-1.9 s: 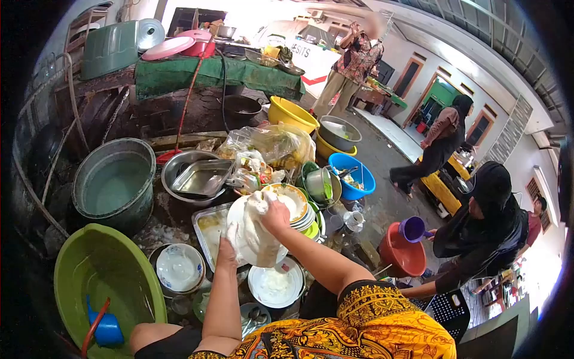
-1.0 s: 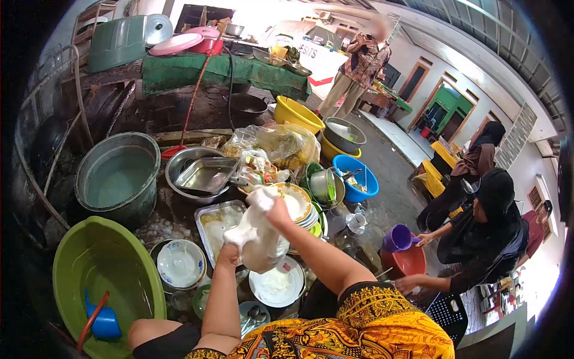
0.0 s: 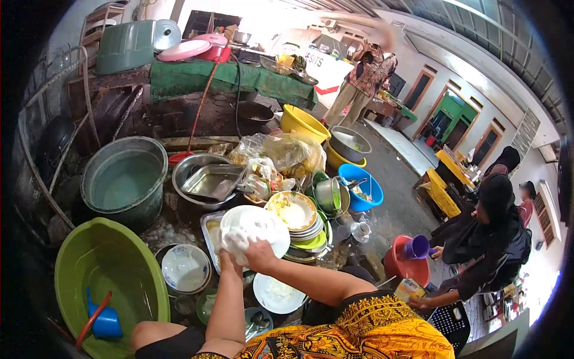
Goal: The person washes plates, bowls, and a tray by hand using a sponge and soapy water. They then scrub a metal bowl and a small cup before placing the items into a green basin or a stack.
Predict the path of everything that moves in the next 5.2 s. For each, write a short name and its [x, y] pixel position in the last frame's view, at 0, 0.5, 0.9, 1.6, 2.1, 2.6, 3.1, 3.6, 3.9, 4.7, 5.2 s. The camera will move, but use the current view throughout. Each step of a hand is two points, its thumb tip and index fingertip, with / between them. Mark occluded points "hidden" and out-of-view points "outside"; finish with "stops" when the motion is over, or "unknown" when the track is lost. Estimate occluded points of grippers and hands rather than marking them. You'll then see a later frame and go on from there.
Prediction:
white plate with red flower motif: [257, 234] [238, 226] [213, 234] [190, 253] [191, 265] [187, 263] stops
soapy yellow sponge: [237, 240] [261, 223] [238, 251] [289, 220] [309, 208] [338, 203] [317, 216] [321, 215] [328, 222] [324, 222] [329, 221]
orange-rimmed deep plate: [292, 210] [292, 210] [292, 210] [292, 210] [292, 210] [292, 210] [295, 209] [278, 211] [231, 232] [239, 243] [232, 239]
left hand: [224, 234]/[233, 227] [210, 224]/[219, 214] [197, 225]/[203, 216] [200, 257]/[195, 254] [214, 269]/[207, 267] [247, 247]/[243, 243] [270, 210]/[270, 209] [260, 215]/[258, 211] [209, 230]/[210, 225] [227, 256]/[228, 258] [225, 257]/[227, 258]
right hand: [243, 255]/[235, 235] [260, 229]/[262, 213] [243, 261]/[232, 247] [287, 221]/[287, 214] [309, 201]/[303, 200] [334, 196]/[332, 198] [319, 209]/[312, 210] [318, 212]/[317, 214] [326, 216]/[327, 211] [323, 221]/[319, 217] [325, 221]/[324, 217]

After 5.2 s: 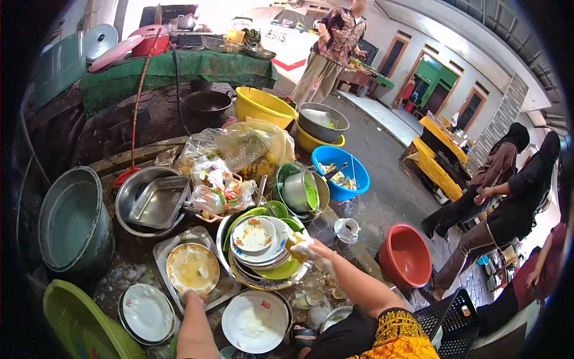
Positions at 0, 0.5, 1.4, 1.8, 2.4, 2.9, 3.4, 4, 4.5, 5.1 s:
soapy yellow sponge: [299, 246] [306, 249] [301, 259] [300, 256] [301, 260] [298, 260] [297, 259] [299, 259] [259, 260] [193, 258]
orange-rimmed deep plate: [193, 268] [189, 261] [189, 264] [188, 264] [190, 266] [189, 263] [189, 264] [189, 259] [174, 267] [160, 275]
left hand: [191, 289]/[193, 289] [190, 274]/[180, 266] [197, 274]/[195, 262] [187, 287]/[178, 286] [206, 260]/[198, 247] [202, 280]/[198, 271] [186, 287]/[180, 283] [183, 273]/[179, 270] [159, 267]/[154, 262] [136, 280]/[142, 273]
right hand: [293, 249]/[291, 240] [301, 252]/[300, 243] [302, 259]/[298, 250] [295, 260]/[296, 251] [298, 261]/[298, 250] [295, 264]/[293, 255] [295, 261]/[293, 252] [295, 263]/[295, 252] [259, 263]/[258, 252] [204, 270]/[192, 262]

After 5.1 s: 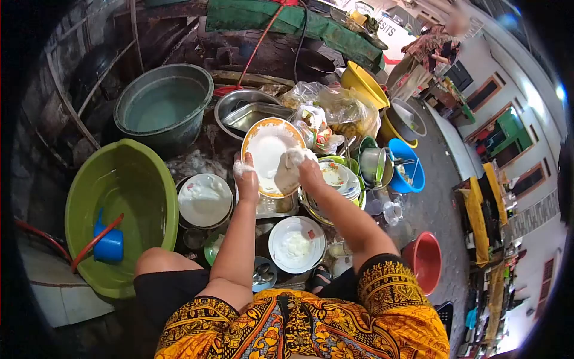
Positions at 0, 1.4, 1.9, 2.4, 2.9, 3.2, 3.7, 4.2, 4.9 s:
soapy yellow sponge: [295, 161] [280, 177] [266, 181] [294, 168] [296, 168] [272, 197] [271, 199] [284, 188] [291, 166]
orange-rimmed deep plate: [274, 157] [273, 168] [285, 174] [281, 177] [278, 177] [272, 177] [273, 179] [271, 176] [285, 182]
left hand: [246, 154]/[250, 153] [243, 167]/[254, 165] [252, 169]/[261, 172] [253, 171]/[257, 174] [249, 170]/[254, 174] [241, 170]/[248, 173] [241, 171]/[251, 171] [244, 166]/[250, 165] [252, 170]/[258, 171]
right hand: [299, 173]/[293, 164] [280, 192]/[278, 183] [263, 200]/[261, 190] [296, 181]/[296, 182] [291, 179]/[295, 179] [272, 204]/[272, 199] [278, 211]/[275, 204] [287, 201]/[287, 190] [287, 180]/[289, 178]

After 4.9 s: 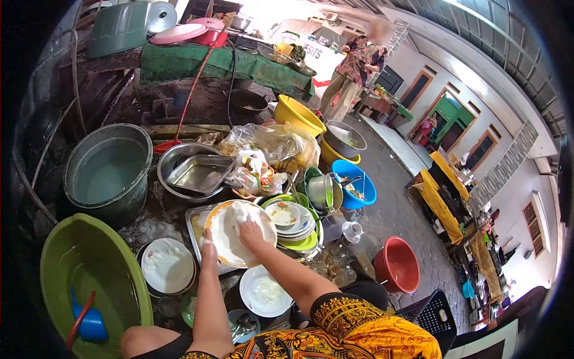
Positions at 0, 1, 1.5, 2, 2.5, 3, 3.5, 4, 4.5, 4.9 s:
soapy yellow sponge: [241, 217] [233, 238] [227, 251] [220, 250] [218, 247] [219, 241] [217, 237] [227, 246] [260, 222] [263, 221]
orange-rimmed deep plate: [239, 233] [221, 229] [226, 228] [230, 228] [234, 227] [237, 228] [241, 228] [222, 229] [221, 214] [224, 213]
left hand: [205, 230]/[211, 228] [195, 231]/[200, 228] [199, 229]/[205, 226] [198, 229]/[206, 225] [202, 227]/[211, 224] [202, 226]/[212, 225] [205, 227]/[212, 225] [198, 232]/[199, 233] [199, 225]/[196, 222] [206, 227]/[200, 221]
right hand: [241, 231]/[242, 229] [237, 249]/[234, 240] [234, 262]/[227, 252] [223, 258]/[219, 246] [223, 254]/[215, 244] [224, 250]/[223, 244] [222, 248]/[224, 240] [234, 259]/[226, 249] [250, 225]/[253, 215] [262, 215]/[257, 210]

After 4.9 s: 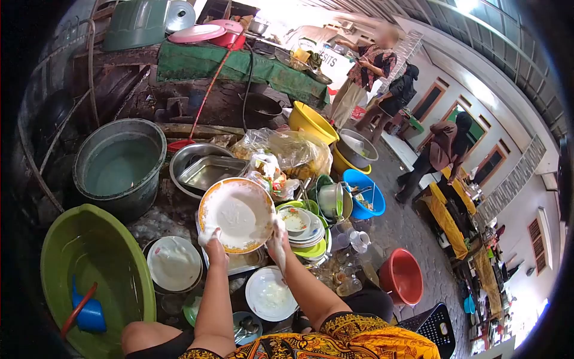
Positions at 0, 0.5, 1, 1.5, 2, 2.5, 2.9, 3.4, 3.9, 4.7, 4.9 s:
soapy yellow sponge: [275, 226] [271, 230] [256, 242] [260, 243] [260, 243] [268, 244] [262, 246] [290, 231] [265, 239] [230, 250] [256, 217]
orange-rimmed deep plate: [237, 215] [235, 212] [241, 208] [239, 214] [242, 211] [245, 218] [241, 217] [252, 223] [262, 228] [232, 229] [238, 233]
left hand: [218, 228]/[212, 222] [219, 227]/[214, 222] [224, 226]/[219, 219] [218, 225]/[214, 218] [217, 226]/[210, 217] [216, 225]/[214, 216] [220, 224]/[210, 212] [228, 231]/[227, 222] [245, 239]/[245, 232] [207, 234]/[210, 232] [213, 232]/[215, 227]
right hand: [275, 220]/[270, 215] [265, 224]/[268, 216] [256, 232]/[251, 232] [258, 236]/[258, 231] [257, 237]/[259, 230] [266, 237]/[265, 236] [263, 237]/[260, 234] [290, 215]/[275, 212] [270, 222]/[255, 223] [244, 265]/[243, 257] [253, 230]/[255, 230]

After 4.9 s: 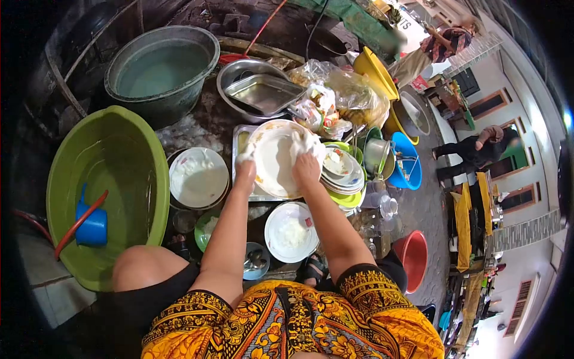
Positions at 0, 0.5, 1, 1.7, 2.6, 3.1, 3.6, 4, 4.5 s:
soapy yellow sponge: [303, 146] [298, 152] [298, 182] [347, 171] [360, 167] [314, 153] [280, 182] [282, 184] [278, 175]
orange-rimmed deep plate: [282, 158] [279, 167] [223, 160] [199, 172] [198, 176] stops
small floral bowl: [337, 162] [337, 162] [337, 162] [331, 162] [341, 164] [293, 155] [262, 174] [265, 177] [264, 171]
left hand: [254, 151]/[257, 146] [249, 155]/[254, 153] [209, 167]/[210, 163] [206, 191]/[209, 191] [219, 191]/[230, 188] [240, 184]/[242, 186] [239, 186]/[240, 187] [239, 189]/[239, 192] [242, 182]/[243, 185]
right hand: [297, 160]/[298, 161] [294, 170]/[295, 169] [297, 193]/[303, 185] [341, 165]/[342, 167] [357, 165]/[359, 169] [310, 155]/[318, 156] [276, 180]/[281, 181] [280, 183]/[283, 185] [278, 188]/[280, 184]

